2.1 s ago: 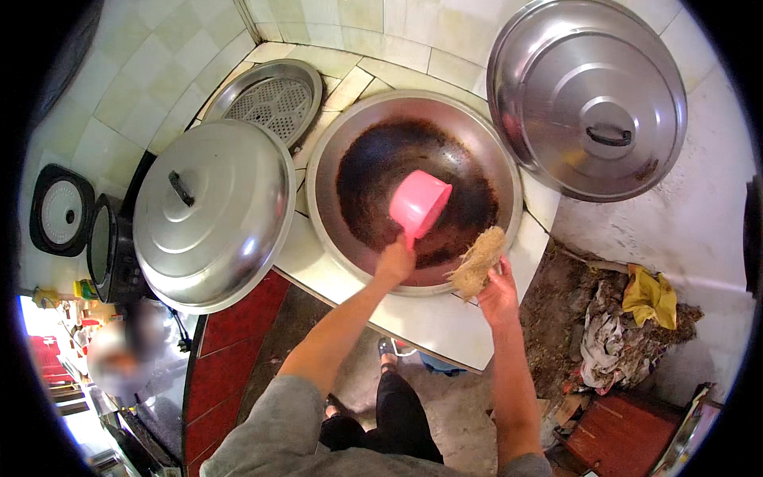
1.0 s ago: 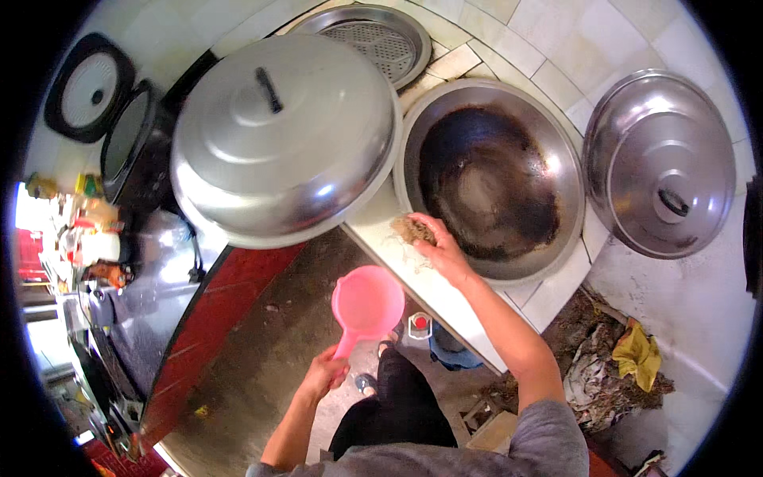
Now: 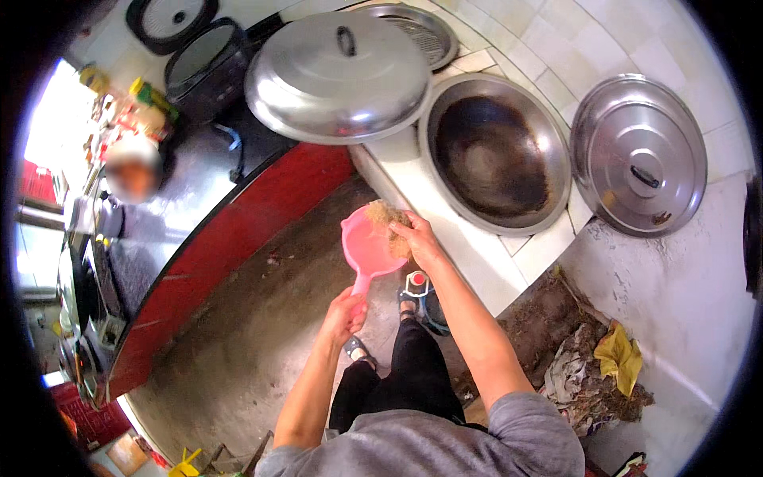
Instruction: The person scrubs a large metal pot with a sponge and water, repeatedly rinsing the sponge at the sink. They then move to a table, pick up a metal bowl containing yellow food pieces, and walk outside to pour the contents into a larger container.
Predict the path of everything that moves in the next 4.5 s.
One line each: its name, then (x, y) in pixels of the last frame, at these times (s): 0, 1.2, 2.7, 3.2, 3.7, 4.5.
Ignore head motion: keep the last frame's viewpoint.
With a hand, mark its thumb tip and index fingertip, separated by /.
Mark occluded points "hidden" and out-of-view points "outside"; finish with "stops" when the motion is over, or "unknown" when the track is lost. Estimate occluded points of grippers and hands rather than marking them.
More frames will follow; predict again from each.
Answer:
pink plastic water ladle: (373, 243) (375, 241) (361, 238) (358, 235) (363, 235) (380, 245)
tan loofah sponge: (389, 227) (443, 180) (498, 205) (523, 126) (413, 154) (451, 208)
right hand: (394, 226)/(392, 213) (450, 192)/(447, 179) (494, 216)/(497, 208) (518, 128)/(530, 126) (434, 162)/(420, 152) (457, 211)/(456, 202)

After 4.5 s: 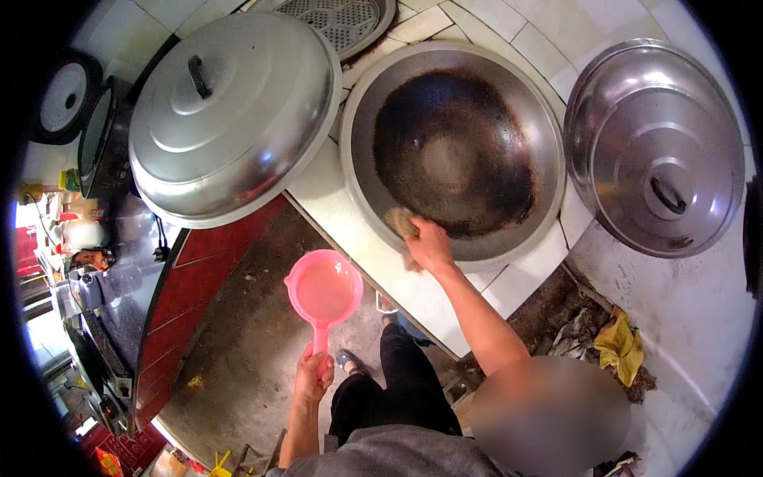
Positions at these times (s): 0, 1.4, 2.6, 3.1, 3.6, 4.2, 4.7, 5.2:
pink plastic water ladle: (324, 290) (308, 306) (312, 280) (311, 283) (317, 281) (289, 331) (218, 433) (189, 461)
tan loofah sponge: (404, 231) (328, 280) (406, 142) (390, 64) (481, 133) (266, 322) (182, 436) (175, 452)
left hand: (322, 353)/(324, 345) (316, 362)/(317, 354) (313, 342)/(314, 338) (312, 346)/(313, 342) (315, 345)/(318, 336) (309, 389)/(313, 377) (258, 462)/(256, 450) (211, 471)/(211, 467)
right hand: (412, 236)/(411, 221) (338, 283)/(335, 262) (420, 153)/(416, 137) (411, 84)/(399, 67) (488, 153)/(486, 133) (290, 337)/(267, 309) (182, 437)/(174, 431) (176, 451)/(171, 449)

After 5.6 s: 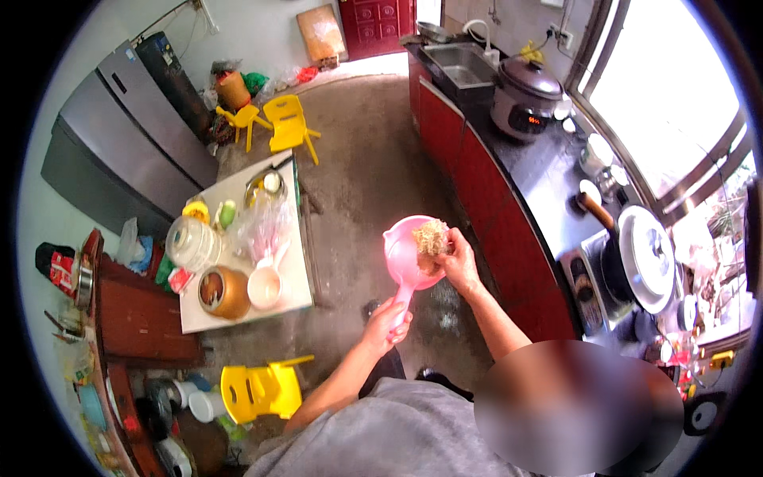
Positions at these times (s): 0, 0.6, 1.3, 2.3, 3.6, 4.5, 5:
pink plastic water ladle: (412, 255) (382, 75) (451, 45) (452, 47) (456, 53) (459, 258) (455, 462)
tan loofah sponge: (430, 244) (427, 90) (476, 63) (496, 72) (468, 50) (437, 290) outside
left hand: (402, 303)/(405, 301) (378, 97)/(380, 99) (437, 60)/(441, 56) (437, 51)/(437, 55) (430, 50)/(432, 53) (432, 208)/(430, 222) (447, 412)/(443, 418)
right hand: (440, 256)/(445, 245) (428, 89)/(434, 92) (474, 64)/(480, 66) (495, 71)/(499, 73) (465, 53)/(473, 54) (433, 291)/(439, 312) (433, 476)/outside

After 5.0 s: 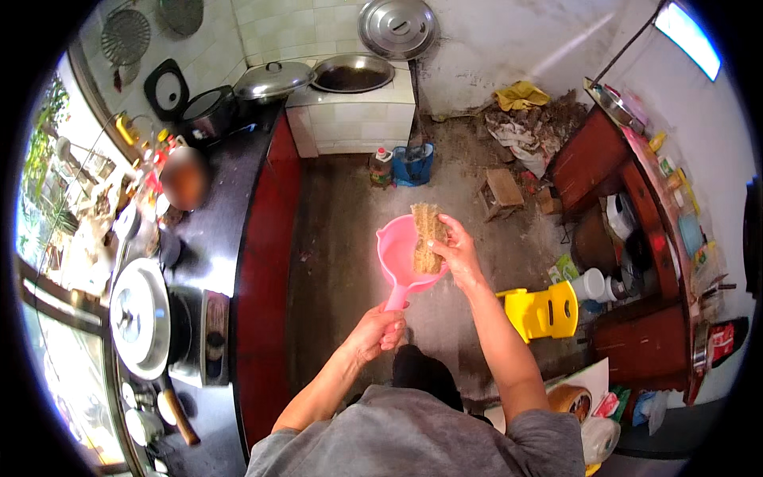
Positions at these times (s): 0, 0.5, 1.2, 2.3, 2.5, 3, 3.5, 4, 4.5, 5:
pink plastic water ladle: (408, 255) (336, 113) (334, 61) (315, 59) (318, 57) (337, 78) (366, 82) (345, 80) (325, 127) (329, 138)
tan loofah sponge: (427, 237) (358, 116) (357, 93) (327, 89) (350, 99) (384, 94) (380, 74) (364, 88) (345, 109) (341, 110)
left hand: (402, 315)/(406, 307) (340, 148)/(339, 148) (331, 81)/(327, 75) (325, 66)/(318, 66) (327, 65)/(319, 65) (334, 91)/(330, 86) (360, 91)/(360, 93) (345, 88)/(345, 93) (331, 125)/(329, 132) (341, 140)/(339, 145)
right hand: (429, 243)/(438, 217) (361, 114)/(363, 109) (359, 88)/(363, 86) (330, 93)/(326, 90) (356, 100)/(352, 101) (381, 98)/(380, 97) (381, 73)/(381, 72) (367, 85)/(368, 82) (350, 106)/(345, 104) (348, 108)/(342, 106)

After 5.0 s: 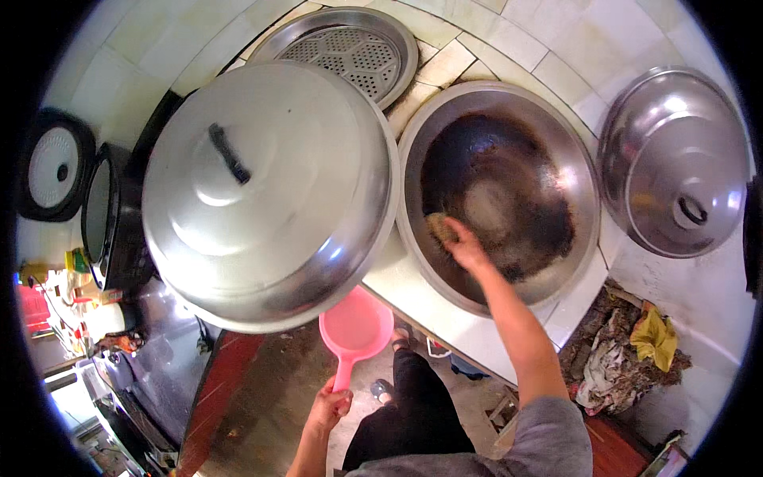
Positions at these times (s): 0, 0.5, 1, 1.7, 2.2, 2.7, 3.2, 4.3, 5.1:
pink plastic water ladle: (355, 326) (350, 356) (354, 337) (357, 334) (366, 337) (303, 431) outside outside outside
tan loofah sponge: (441, 228) (342, 339) (386, 309) (489, 200) (402, 274) (284, 414) outside outside outside
left hand: (348, 393)/(348, 380) (359, 407)/(359, 395) (359, 402)/(358, 389) (357, 401)/(356, 392) (370, 403)/(370, 388) (342, 469)/(339, 448) outside outside outside
right hand: (454, 239)/(451, 217) (353, 349)/(346, 315) (402, 306)/(402, 276) (498, 207)/(497, 189) (420, 285)/(409, 258) (293, 418)/(271, 403) outside outside outside/(153, 476)

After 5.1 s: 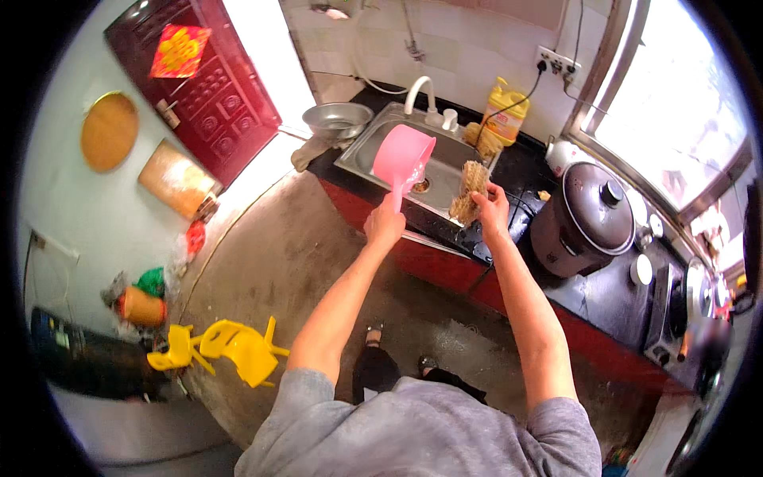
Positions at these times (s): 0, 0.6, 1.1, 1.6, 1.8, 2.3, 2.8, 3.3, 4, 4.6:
pink plastic water ladle: (403, 157) (397, 154) (376, 156) (329, 109) (335, 119) (342, 116) hidden hidden hidden hidden
tan loofah sponge: (469, 192) (449, 169) (399, 158) hidden hidden hidden hidden hidden hidden hidden
left hand: (395, 215)/(391, 196) (364, 197)/(372, 176) (357, 188)/(358, 188) (327, 117)/(329, 120) (340, 114)/(343, 118) (334, 159)/(333, 162) (493, 332)/(487, 333) (617, 426)/(614, 427) (673, 404)/(671, 405) (709, 398)/(704, 402)
right hand: (472, 195)/(481, 187) (456, 171)/(468, 166) (411, 161)/(419, 157) (425, 229)/(425, 238) (425, 269)/(429, 267) (480, 371)/(481, 365) (535, 458)/(538, 454) outside unknown

